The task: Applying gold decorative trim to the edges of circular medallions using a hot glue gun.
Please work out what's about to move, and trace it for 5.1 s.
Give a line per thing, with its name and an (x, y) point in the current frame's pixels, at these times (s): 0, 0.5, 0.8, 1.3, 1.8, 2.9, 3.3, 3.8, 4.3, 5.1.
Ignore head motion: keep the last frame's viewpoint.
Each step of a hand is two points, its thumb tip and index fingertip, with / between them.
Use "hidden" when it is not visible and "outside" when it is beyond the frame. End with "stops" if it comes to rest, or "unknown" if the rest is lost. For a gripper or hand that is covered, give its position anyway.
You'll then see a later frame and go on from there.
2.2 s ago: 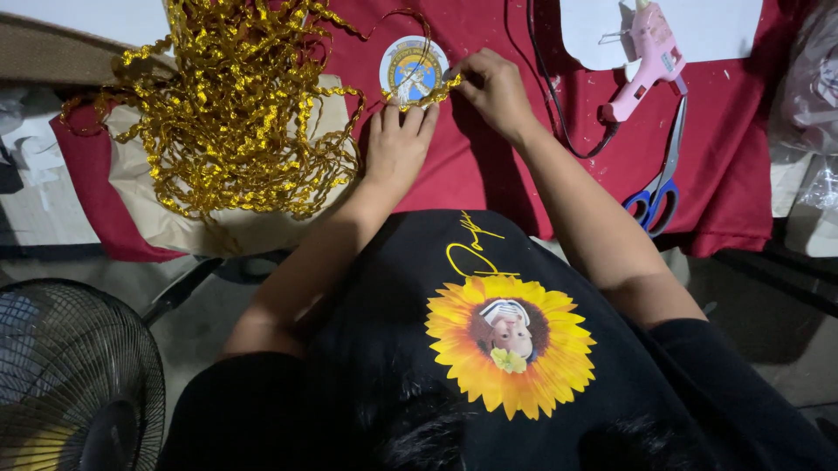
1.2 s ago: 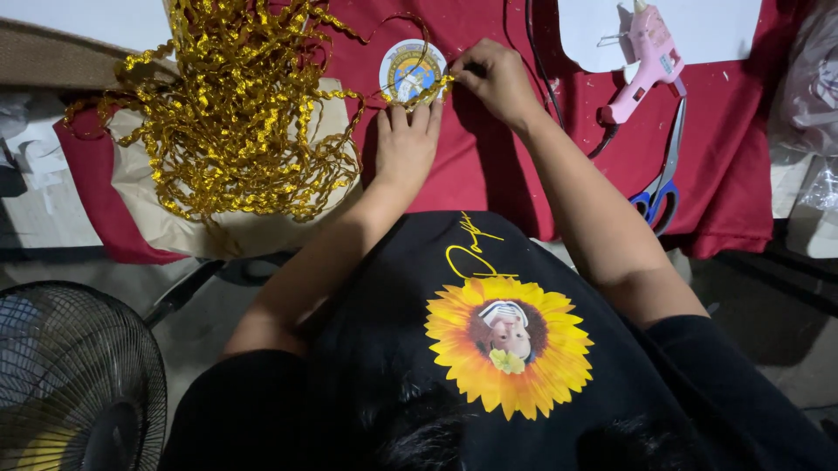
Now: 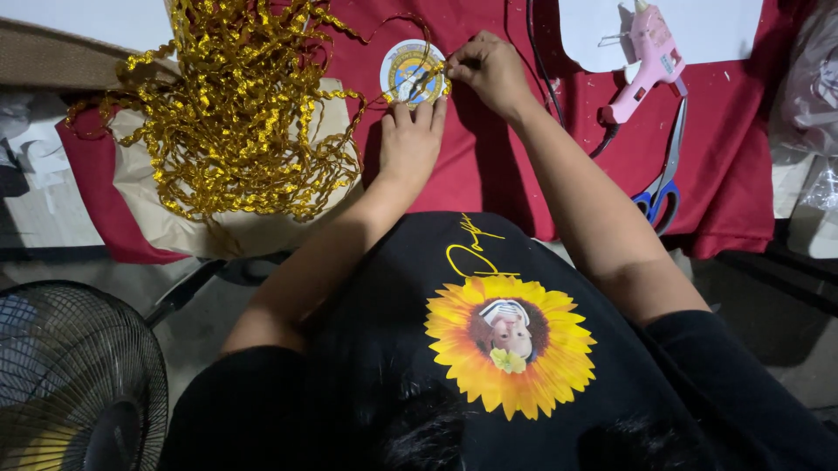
short strip of gold trim: (439, 97) (441, 96) (441, 98) (443, 97) (441, 99) (435, 110) (435, 111) (432, 114) stops
left hand: (427, 130)/(440, 97) (428, 129)/(442, 97) (429, 125)/(442, 97) (425, 127)/(443, 97) (426, 125)/(443, 98) (405, 145)/(411, 121) (405, 144)/(411, 119) (407, 140)/(412, 121) (416, 126)/(411, 121) (410, 105)/(415, 89)
right hand: (451, 73)/(452, 63) (450, 75)/(458, 62) (450, 75)/(457, 66) (457, 66)/(462, 60) (452, 69)/(463, 63) (447, 146)/(429, 114) (446, 150)/(425, 119) (486, 108)/(491, 105) (579, 92)/(568, 107) (455, 122)/(458, 116)

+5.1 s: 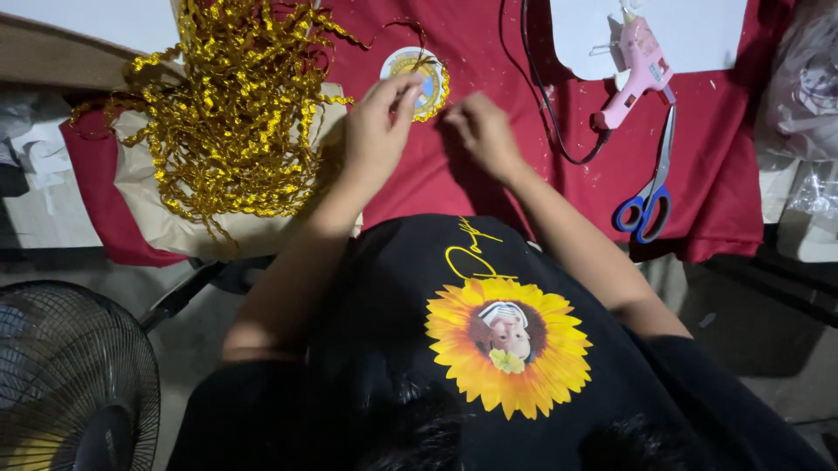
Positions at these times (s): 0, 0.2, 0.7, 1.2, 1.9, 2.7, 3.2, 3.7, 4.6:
left hand: (415, 94)/(420, 78) (410, 140)/(410, 124) (419, 157)/(419, 139) (419, 153)/(420, 136) (416, 142)/(421, 122) (416, 148)/(419, 127) (417, 144)/(420, 128) (429, 149)/(432, 133) (433, 131)/(433, 119)
right hand: (456, 115)/(459, 110) (528, 95)/(525, 98) (436, 157)/(438, 141) (440, 127)/(433, 120) (567, 91)/(571, 86) (434, 142)/(426, 113) (485, 101)/(488, 103) (478, 123)/(478, 122) (506, 95)/(504, 100)

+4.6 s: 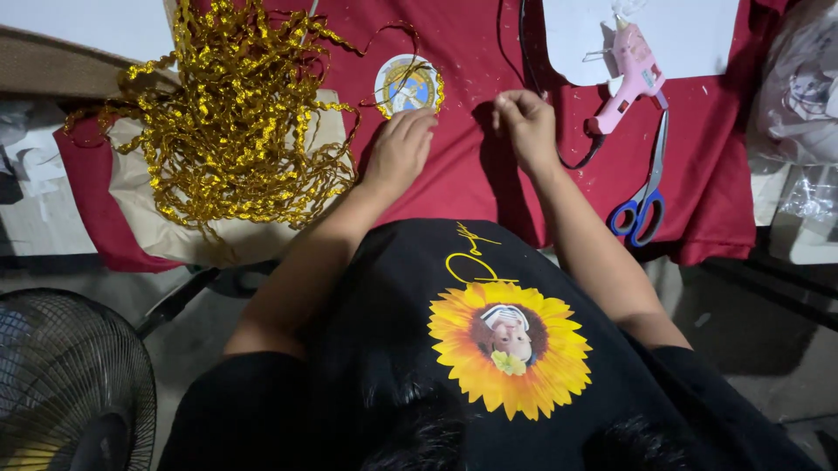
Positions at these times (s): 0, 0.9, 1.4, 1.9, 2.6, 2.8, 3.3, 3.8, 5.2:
round blue and white medallion: (409, 88) (409, 88) (409, 91) (430, 89) (459, 107) (467, 113) (471, 115) (470, 116) (483, 119)
short strip of gold trim: (433, 109) (433, 117) (435, 106) (464, 54) (488, 71) (498, 83) (490, 66) (488, 67) (495, 73)
left hand: (428, 133)/(429, 121) (432, 56)/(434, 53) (424, 53)/(418, 38) (404, 39)/(393, 33) (470, 67)/(469, 30) (474, 65)/(476, 35) (467, 64)/(464, 21) (477, 73)/(470, 39) (486, 90)/(481, 52)
right hand: (500, 97)/(499, 102) (497, 89)/(494, 99) (448, 109)/(451, 76) (503, 49)/(492, 56) (500, 67)/(490, 72) (520, 56)/(508, 64) (512, 71)/(522, 60) (488, 80)/(497, 66) (512, 71)/(521, 59)

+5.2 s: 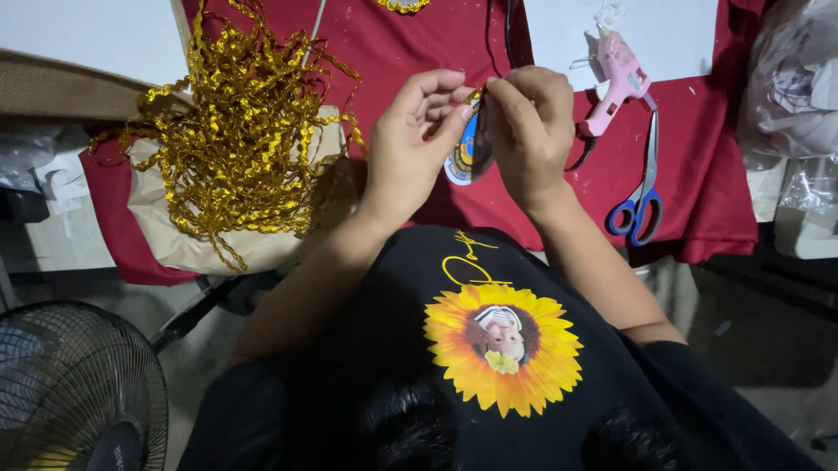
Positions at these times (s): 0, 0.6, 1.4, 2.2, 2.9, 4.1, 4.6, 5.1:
round blue and white medallion: (467, 139) (459, 144) (452, 121) (470, 106) (401, 111) (400, 114) (409, 98) (409, 98)
short strip of gold trim: (477, 96) (478, 100) (478, 81) (482, 63) (405, 135) (379, 133) (388, 122) (388, 122)
left hand: (467, 112)/(460, 78) (460, 104)/(457, 78) (431, 83)/(427, 57) (436, 113)/(434, 77) (410, 78)/(413, 75) (404, 161)/(408, 152) stops
right hand: (491, 94)/(495, 83) (492, 105)/(504, 99) (571, 83)/(563, 78) (499, 94)/(504, 68) (441, 158)/(435, 126) (469, 104)/(459, 80) (456, 92)/(456, 89) (487, 76)/(490, 79)

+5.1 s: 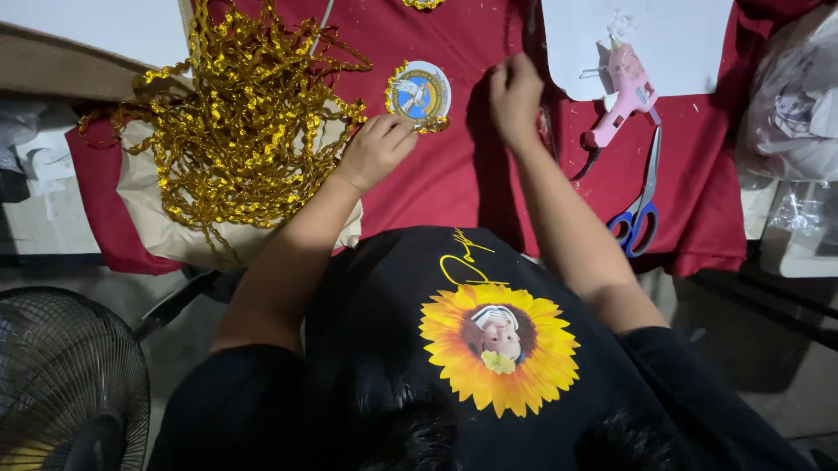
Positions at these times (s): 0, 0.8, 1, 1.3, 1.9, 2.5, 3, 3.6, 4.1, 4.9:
round blue and white medallion: (419, 94) (419, 94) (419, 94) (419, 94) (419, 94) (419, 94) (419, 94) (419, 94) (390, 91) (396, 98)
short strip of gold trim: (395, 115) (395, 115) (395, 115) (395, 115) (395, 115) (395, 115) (395, 115) (395, 115) (361, 98) (370, 116)
pink hot glue gun: (627, 88) (627, 88) (627, 88) (627, 88) (627, 88) (627, 88) (627, 88) (611, 74) (608, 48) (497, 122)
left hand: (406, 144)/(413, 136) (475, 134)/(471, 124) (520, 122)/(526, 107) (534, 140)/(535, 135) (557, 134)/(581, 125) (535, 92)/(587, 119) (497, 39)/(551, 38) (473, 113)/(483, 113) (416, 137)/(396, 104) (404, 142)/(407, 129)
right hand: (498, 65)/(501, 68) (551, 141)/(538, 118) (557, 148)/(546, 128) (568, 158)/(561, 139) (632, 116)/(619, 123) (627, 104)/(612, 114) (528, 148)/(538, 138) (591, 102)/(607, 117) (605, 87)/(627, 71) (505, 139)/(501, 137)

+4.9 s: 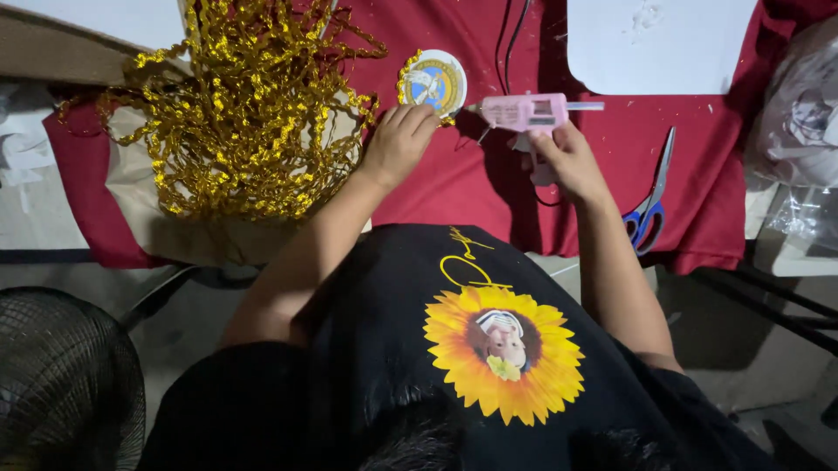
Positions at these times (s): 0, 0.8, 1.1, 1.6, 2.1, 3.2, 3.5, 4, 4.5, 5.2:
pink hot glue gun: (529, 114) (516, 112) (512, 113) (510, 110) (510, 108) (520, 104) (522, 101) (526, 98) (532, 91) (536, 82)
right hand: (534, 132)/(528, 129) (522, 126)/(516, 131) (518, 125)/(513, 131) (515, 124)/(511, 131) (513, 123)/(511, 129) (523, 116)/(520, 125) (525, 114)/(520, 124) (528, 109)/(524, 118) (533, 103)/(529, 107) (536, 93)/(529, 99)

